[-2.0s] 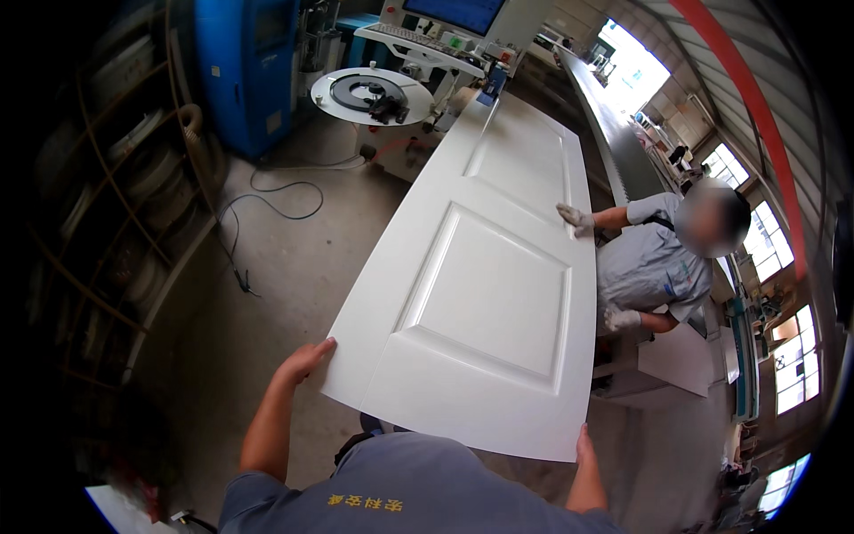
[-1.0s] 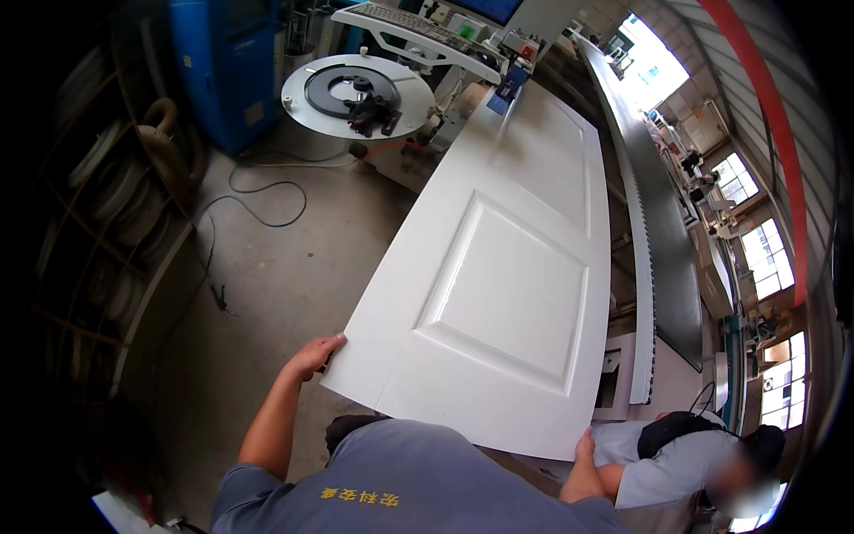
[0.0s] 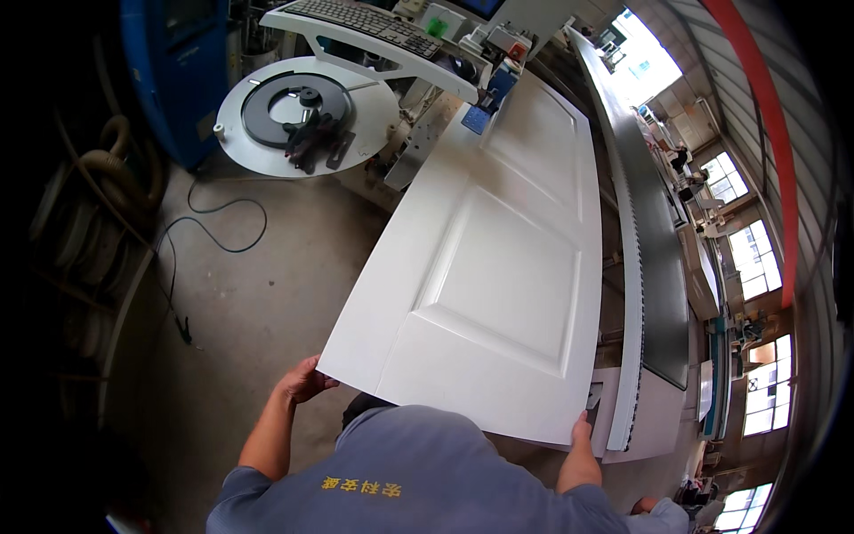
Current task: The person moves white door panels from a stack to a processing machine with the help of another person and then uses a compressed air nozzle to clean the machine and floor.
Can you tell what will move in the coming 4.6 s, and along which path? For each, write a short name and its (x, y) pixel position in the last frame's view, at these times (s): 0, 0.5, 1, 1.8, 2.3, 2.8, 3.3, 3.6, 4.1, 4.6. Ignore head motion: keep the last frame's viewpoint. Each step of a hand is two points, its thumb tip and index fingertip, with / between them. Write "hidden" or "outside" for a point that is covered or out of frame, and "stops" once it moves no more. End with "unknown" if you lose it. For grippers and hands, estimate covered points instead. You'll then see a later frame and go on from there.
white door panel: (500, 247) (507, 159) (484, 136) (514, 176) (531, 141) (540, 118) (540, 106) (558, 95) (587, 92) (587, 92)
left hand: (313, 359)/(340, 356) (340, 314)/(354, 316) (367, 261)/(382, 267) (360, 205)/(380, 202) (373, 189)/(387, 185) (370, 194)/(377, 194) (380, 177)/(369, 182) (342, 191)/(339, 191) (306, 209)/(306, 220) (353, 241)/(359, 253)
right hand: (584, 410)/(578, 424) (592, 375)/(586, 389) (599, 340)/(594, 353) (608, 283)/(600, 295) (609, 254)/(604, 266) (603, 231)/(601, 248) (598, 210)/(597, 225) (594, 197)/(593, 209) (576, 196)/(575, 204) (506, 369)/(506, 376)

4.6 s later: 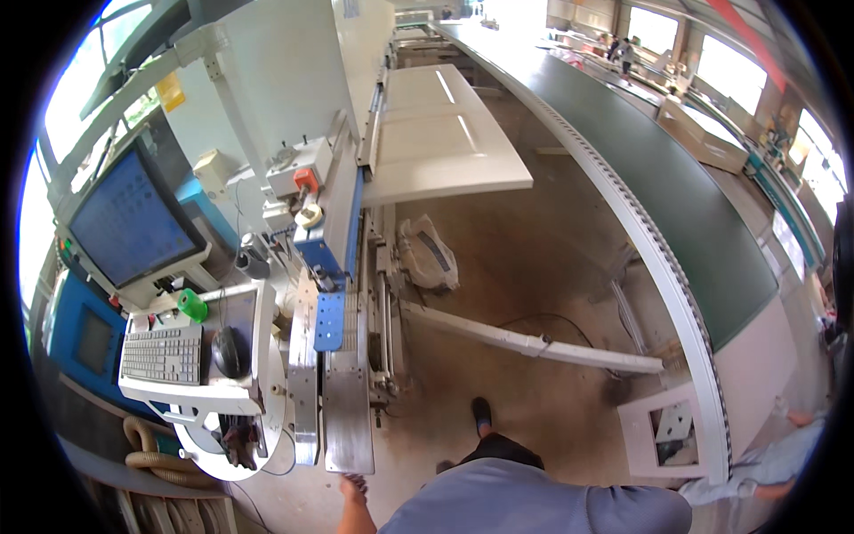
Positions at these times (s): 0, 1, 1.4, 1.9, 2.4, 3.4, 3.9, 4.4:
left hand: (344, 469)/(358, 471) outside outside outside outside outside outside outside
right hand: (567, 483)/(571, 486) (580, 527)/(581, 530) (575, 533)/outside (560, 532)/outside outside outside outside outside

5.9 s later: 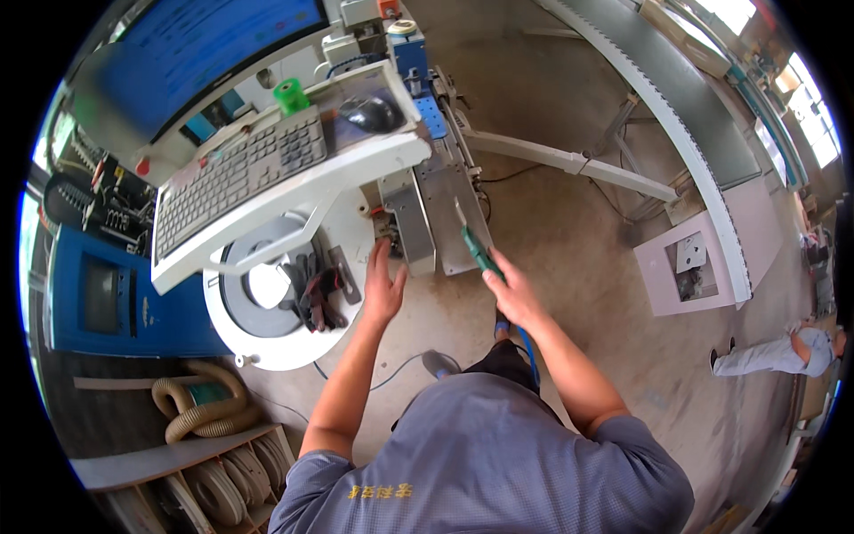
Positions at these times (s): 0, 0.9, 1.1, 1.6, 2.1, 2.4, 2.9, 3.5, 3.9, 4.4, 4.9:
green air blow gun with blue hose: (479, 251) (408, 98) (403, 105) (403, 103) (445, 68) (449, 45) (485, 93) (427, 55) (436, 40) (496, 128) (475, 92)
left hand: (401, 267)/(386, 244) (408, 170)/(383, 155) (409, 171)/(384, 155) (408, 172)/(384, 155) stops
right hand: (486, 275)/(493, 253) (420, 104)/(418, 100) (411, 109)/(411, 110) (412, 111)/(412, 109) (464, 89)/(465, 65) (472, 66)/(474, 43) (498, 109)/(494, 104) (431, 62)/(433, 54) (448, 47)/(449, 43) (502, 134)/(499, 137) (481, 97)/(478, 100)

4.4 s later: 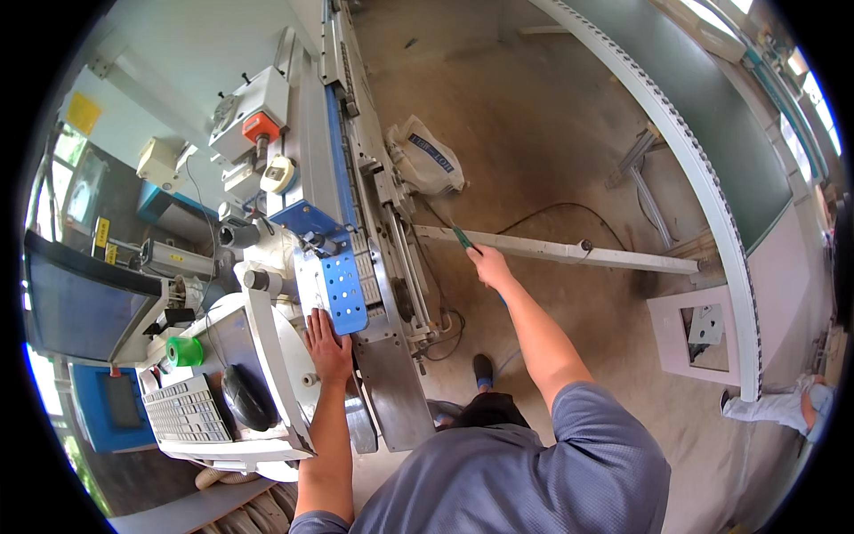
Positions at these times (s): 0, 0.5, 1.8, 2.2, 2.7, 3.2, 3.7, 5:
green air blow gun with blue hose: (463, 239) (436, 185) (598, 212) (547, 177) (518, 240) (510, 411) (501, 496) outside
left hand: (344, 333)/(321, 311) (343, 332)/(321, 311) (340, 334)/(320, 312) (342, 334)/(321, 311) (341, 333)/(321, 313) (349, 360)/(323, 345) (391, 435)/(365, 424) (454, 532)/(451, 527)
right hand: (471, 249)/(470, 247) (443, 195)/(441, 194) (605, 213)/(592, 219) (557, 178)/(543, 185) (536, 250)/(529, 265) (521, 426)/(519, 416) (517, 511)/(516, 492) outside

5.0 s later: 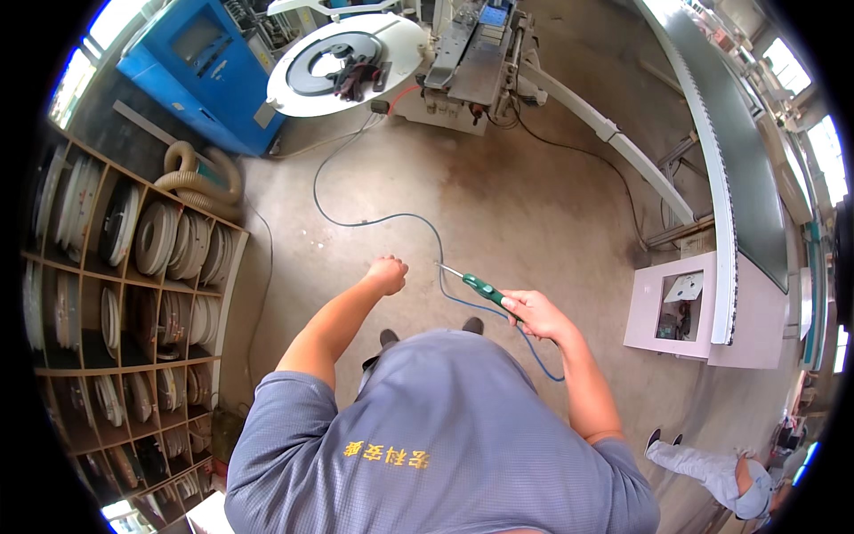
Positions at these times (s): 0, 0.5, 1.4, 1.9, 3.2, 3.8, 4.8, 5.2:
green air blow gun with blue hose: (483, 288) (396, 309) (553, 248) (588, 235) (447, 268) (499, 352) (463, 265) (428, 309)
left hand: (399, 278)/(397, 275) (338, 312)/(337, 313) (351, 323)/(351, 323) (441, 279)/(440, 273) (447, 288)/(426, 276) (507, 339)/(471, 326) (380, 204)/(400, 202) (369, 235)/(377, 245)
right hand: (503, 301)/(494, 295) (417, 329)/(417, 328) (550, 258)/(548, 259) (588, 247)/(573, 251) (501, 300)/(500, 311) (504, 341)/(506, 344) (477, 286)/(477, 282) (449, 319)/(459, 332)

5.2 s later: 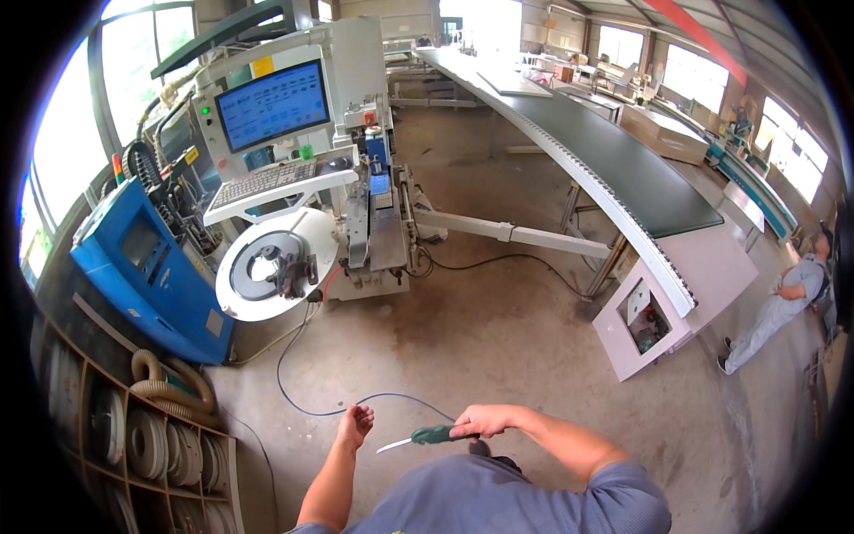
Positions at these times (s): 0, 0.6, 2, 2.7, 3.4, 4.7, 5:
green air blow gun with blue hose: (432, 434) (442, 441) (406, 326) (369, 456) hidden hidden hidden
left hand: (357, 405)/(367, 410) (394, 452)/(390, 448) (340, 459)/(340, 464) (310, 465)/(315, 468) (474, 445)/(471, 445) (665, 364)/(660, 366) (661, 385)/(653, 388)
right hand: (452, 432)/(466, 440) (463, 432)/(476, 442) (410, 347)/(414, 352) (502, 451)/(509, 452) (581, 493)/(578, 496) (655, 490)/(652, 490) (705, 463)/(702, 464)

